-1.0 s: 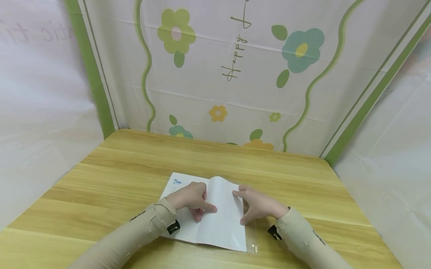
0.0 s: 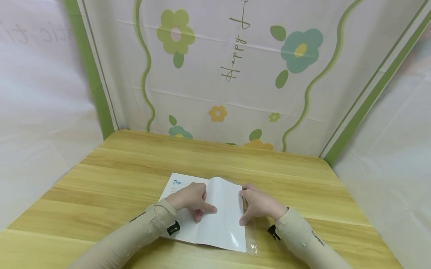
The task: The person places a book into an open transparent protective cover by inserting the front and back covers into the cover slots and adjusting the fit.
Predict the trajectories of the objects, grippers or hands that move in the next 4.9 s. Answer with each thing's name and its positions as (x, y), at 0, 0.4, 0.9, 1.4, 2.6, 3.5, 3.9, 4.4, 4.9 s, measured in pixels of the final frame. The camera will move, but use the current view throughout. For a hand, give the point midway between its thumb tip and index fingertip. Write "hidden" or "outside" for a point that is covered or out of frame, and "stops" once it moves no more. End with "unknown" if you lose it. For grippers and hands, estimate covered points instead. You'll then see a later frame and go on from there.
right hand: (242, 218) (242, 218) (240, 214) (239, 211) stops

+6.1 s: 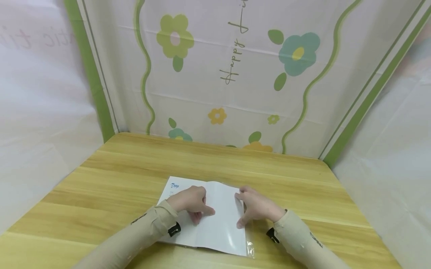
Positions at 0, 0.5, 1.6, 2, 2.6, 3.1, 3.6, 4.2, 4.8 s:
right hand: (236, 212) (236, 212) (234, 213) (232, 217) (231, 216) (230, 215) stops

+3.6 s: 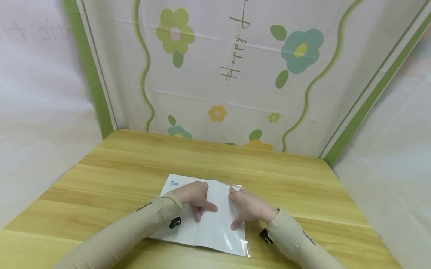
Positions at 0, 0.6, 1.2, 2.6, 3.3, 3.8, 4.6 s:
transparent plastic book cover: (245, 235) (244, 234) (243, 234) (241, 225) (242, 220) stops
right hand: (230, 213) (228, 213) (227, 214) (233, 192) (244, 187) (245, 195) (245, 204)

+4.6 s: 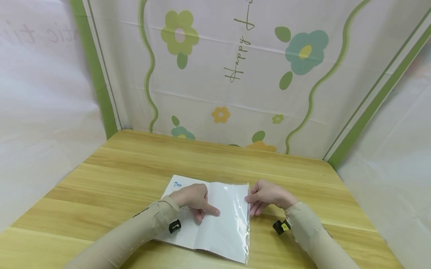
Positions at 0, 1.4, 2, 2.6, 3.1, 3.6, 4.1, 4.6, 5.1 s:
yellow book with white pages: (204, 218) (205, 216) (205, 216) (205, 217) (207, 218) (209, 218) (212, 219) (215, 221) (216, 223)
left hand: (210, 215) (216, 208) (225, 200) (231, 208) (239, 208) (245, 208) (244, 210) (246, 208) (246, 206)
right hand: (248, 206) (251, 199) stops

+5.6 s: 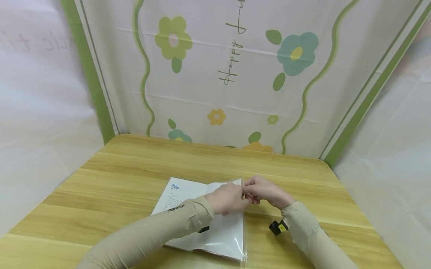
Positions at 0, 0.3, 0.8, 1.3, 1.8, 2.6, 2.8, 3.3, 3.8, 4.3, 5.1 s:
yellow book with white pages: (213, 223) (214, 222) (210, 220) (209, 217) (209, 216) (209, 214) (208, 214) (207, 214) (204, 214) (200, 213) (198, 213)
transparent plastic book cover: (240, 223) (240, 223) (240, 222) (240, 221) (241, 220) (241, 217) (241, 216) (238, 213) (233, 212) (225, 209) (215, 206)
left hand: (244, 205) (246, 199) (246, 196) (245, 199) (243, 200) (241, 196) (240, 195) (242, 194) (236, 191) (227, 186) (215, 181)
right hand: (245, 196) (241, 190) (240, 189) (240, 190) (241, 191) (242, 191) (242, 191) (240, 193) (239, 192) (237, 193) (235, 192)

